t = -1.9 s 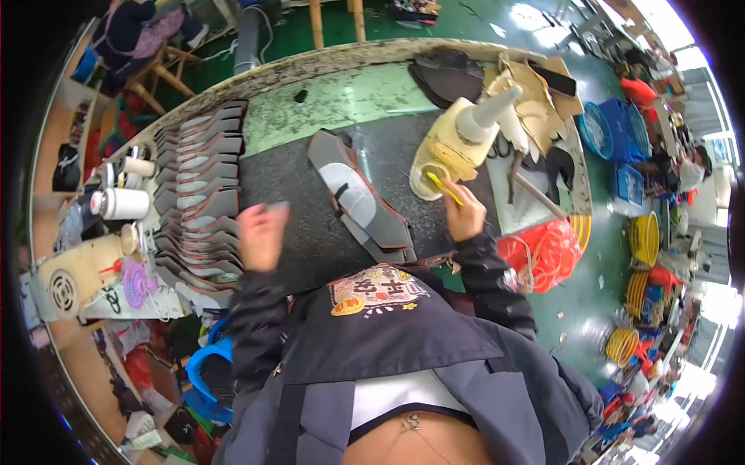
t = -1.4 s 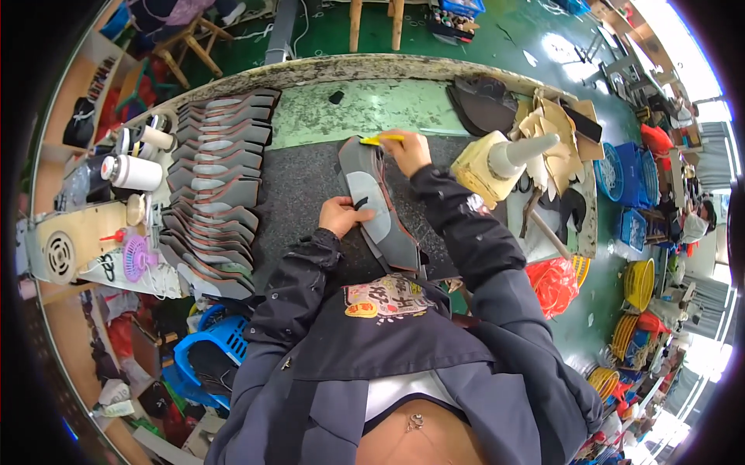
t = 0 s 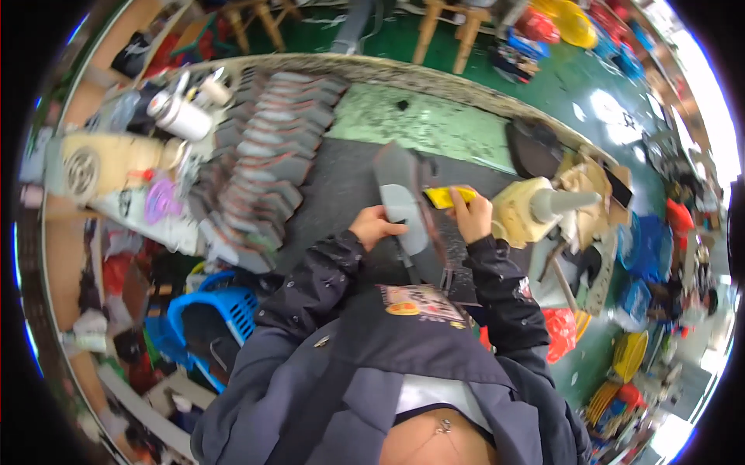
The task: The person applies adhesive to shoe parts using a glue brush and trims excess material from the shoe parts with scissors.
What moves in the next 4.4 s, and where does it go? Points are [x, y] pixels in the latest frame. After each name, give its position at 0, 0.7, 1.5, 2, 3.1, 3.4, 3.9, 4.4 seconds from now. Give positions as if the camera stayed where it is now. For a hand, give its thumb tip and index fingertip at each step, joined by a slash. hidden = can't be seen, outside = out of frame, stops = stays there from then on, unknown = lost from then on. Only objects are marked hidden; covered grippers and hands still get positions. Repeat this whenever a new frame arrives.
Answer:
yellow glue brush: [449, 196] [455, 207] [468, 210] [514, 225] [475, 276] [466, 208] [463, 225] [482, 252]
grey shoe part with orange edge: [406, 216] [229, 261] [246, 250] [258, 248] [258, 248] [258, 248] hidden hidden
grey shoe part with orange edge: hidden [431, 227] [431, 227] [431, 211] [429, 217] [429, 220] [239, 269] [236, 258]
left hand: [404, 229]/[405, 216] [215, 255]/[220, 249] [230, 239]/[236, 236] [424, 207]/[398, 187] [421, 210]/[414, 203] [418, 212]/[414, 206] [243, 267]/[236, 248] [221, 259]/[226, 253]
right hand: [455, 188]/[453, 188] [455, 201]/[453, 202] [474, 205]/[470, 203] [515, 229]/[518, 220] [479, 276]/[477, 271] [474, 210]/[471, 206] [469, 221]/[468, 220] [485, 245]/[491, 247]

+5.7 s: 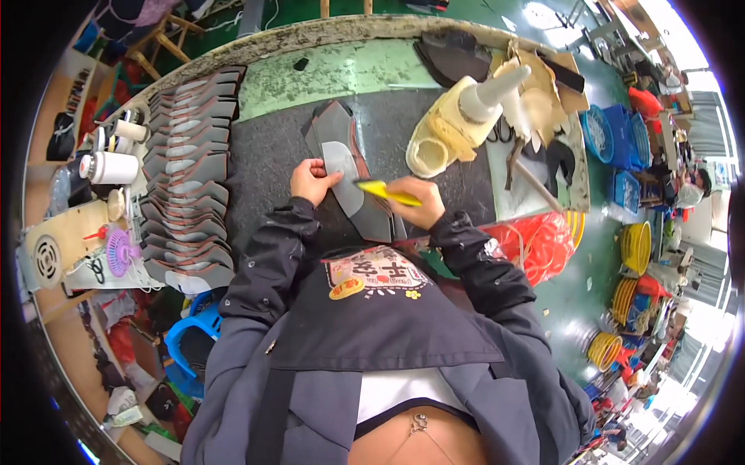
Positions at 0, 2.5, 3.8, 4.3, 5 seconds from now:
yellow glue brush: [388, 192] [214, 209] [442, 164] [357, 150] [378, 170]
grey shoe part with orange edge: [347, 177] [186, 278] [192, 272] stops
grey shoe part with orange edge: hidden [286, 163] [342, 170] [334, 169] [345, 176]
left hand: [340, 176]/[323, 166] [169, 282]/[174, 273] [337, 170]/[313, 164] [329, 174]/[314, 166] [335, 173]/[317, 164]
right hand: [395, 201]/[394, 192] [202, 212]/[210, 209] [439, 167]/[439, 157] [362, 154]/[355, 146] [391, 168]/[384, 162]

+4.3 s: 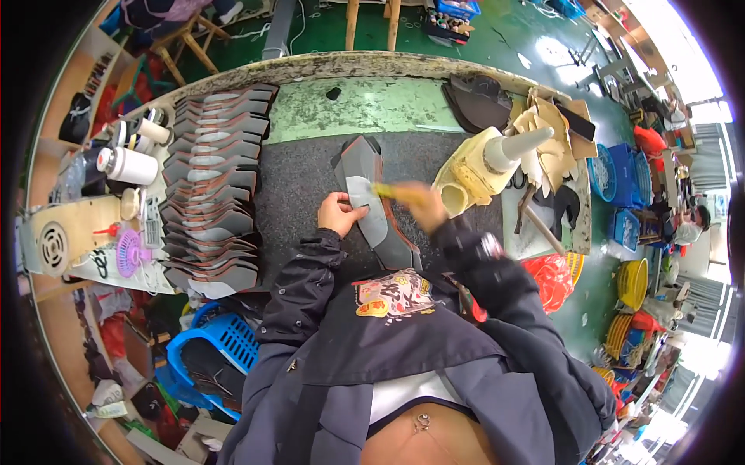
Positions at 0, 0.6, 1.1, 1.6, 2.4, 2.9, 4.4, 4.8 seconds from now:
yellow glue brush: [396, 193] [413, 213] [382, 208] [425, 204] [397, 176] [420, 252] [423, 217] [455, 207]
grey shoe part with orange edge: [371, 208] [380, 215] [343, 253] [223, 294] [220, 292] [220, 292] hidden hidden
grey shoe part with orange edge: hidden hidden [376, 229] [376, 229] [381, 215] [379, 214] [215, 297] [219, 297]
left hand: [364, 211]/[348, 200] [369, 209]/[351, 198] [340, 258]/[322, 244] [215, 303]/[215, 300] [376, 216]/[354, 196] [373, 211]/[351, 194] [215, 298]/[214, 293] [197, 301]/[200, 298]
right hand: [400, 198]/[394, 189] [425, 213]/[419, 206] [381, 206]/[381, 203] [418, 206]/[414, 204] [401, 175]/[397, 169] [428, 251]/[422, 246] [422, 211]/[419, 209] [456, 204]/[456, 198]

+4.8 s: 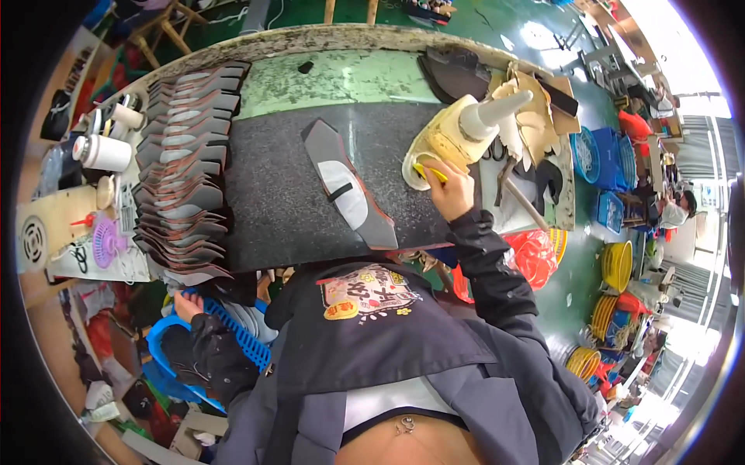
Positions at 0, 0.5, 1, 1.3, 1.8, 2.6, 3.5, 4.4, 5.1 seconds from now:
yellow glue brush: [431, 173] [407, 187] [413, 236] [399, 210] [356, 147] [455, 172] hidden [459, 170] [459, 170]
grey shoe part with orange edge: [346, 192] [347, 195] [348, 196] [349, 193] [351, 193] [220, 329] [255, 263] [277, 255] [277, 255]
row of overlapping grey shoe parts: [184, 169] [184, 169] [184, 169] [184, 169] [184, 169] [184, 169] [203, 172] [219, 174] [219, 174]
white string: hidden hidden hidden hidden hidden hidden hidden [110, 131] [194, 444]
left hand: [171, 288]/[174, 286] [347, 200]/[333, 197] [347, 201]/[337, 198] [349, 195]/[339, 193] [346, 203]/[340, 199] [218, 353]/[203, 338] [217, 285]/[230, 272] [114, 122]/[121, 132] outside
right hand: [432, 170]/[432, 164] [412, 179]/[405, 176] [412, 234]/[407, 229] [409, 219]/[404, 212] [360, 154]/[358, 150] [473, 199]/[489, 170] [206, 188]/[207, 175] [273, 155]/[277, 141] [281, 435]/[224, 427]

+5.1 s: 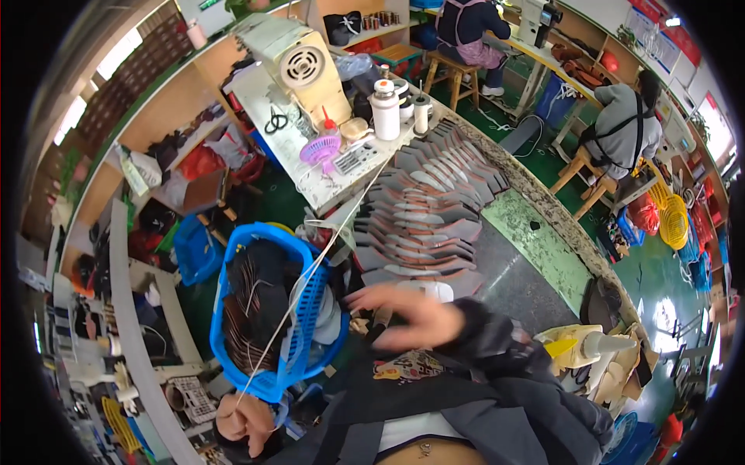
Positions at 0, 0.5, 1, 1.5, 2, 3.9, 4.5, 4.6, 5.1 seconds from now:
white string: [309, 279] [320, 371] [400, 298] [317, 266] [367, 274] [378, 240] [369, 238] [369, 238] [393, 252]
black scissors: hidden hidden hidden hidden hidden [576, 380] [411, 277] [405, 265] [442, 236]
left hand: [233, 418]/[264, 435] [219, 348]/[224, 332] [377, 270]/[380, 269] [235, 220]/[233, 212] [308, 236]/[297, 245] [386, 264]/[383, 263] [371, 252]/[369, 252] [370, 253]/[367, 253] [389, 253]/[387, 253]
right hand: [384, 352]/[360, 303] [421, 369]/[415, 372] [435, 322]/[433, 322] [390, 299]/[391, 302] [437, 300]/[433, 303] [579, 388]/[575, 391] [415, 274]/[410, 302] [405, 263]/[405, 289] [422, 255]/[434, 252]

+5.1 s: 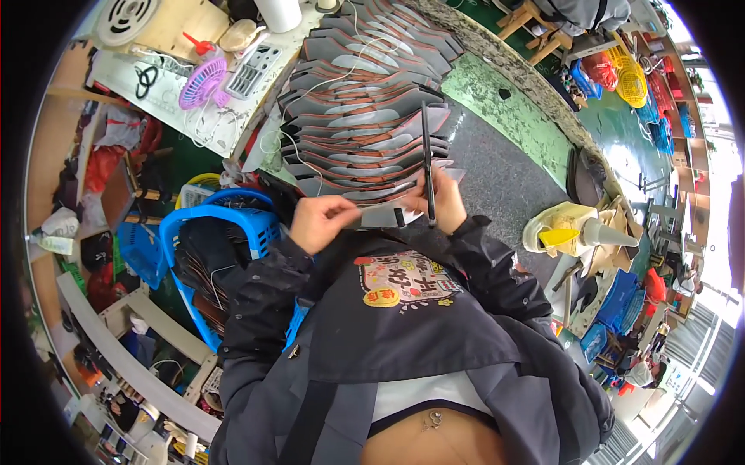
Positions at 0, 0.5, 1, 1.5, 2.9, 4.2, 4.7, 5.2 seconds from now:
white string: [361, 209] [323, 190] [360, 203] [366, 200] [366, 176] [298, 151] [311, 150] [356, 186]
black scissors: [427, 169] [428, 211] [392, 184] [410, 157] [422, 144] [373, 189] [402, 183] [433, 137]
left hand: [356, 214]/[353, 212] [325, 195]/[310, 181] [357, 208]/[353, 197] [372, 208]/[366, 170] [349, 183]/[346, 180] [310, 161]/[305, 159] [335, 187]/[331, 185] [308, 217]/[298, 217]
right hand: [404, 200]/[417, 189] [414, 214]/[430, 237] [377, 218]/[384, 203] [400, 191]/[415, 179] [394, 175]/[409, 167] [360, 178]/[381, 222] [383, 208]/[396, 209] [421, 168]/[437, 153]

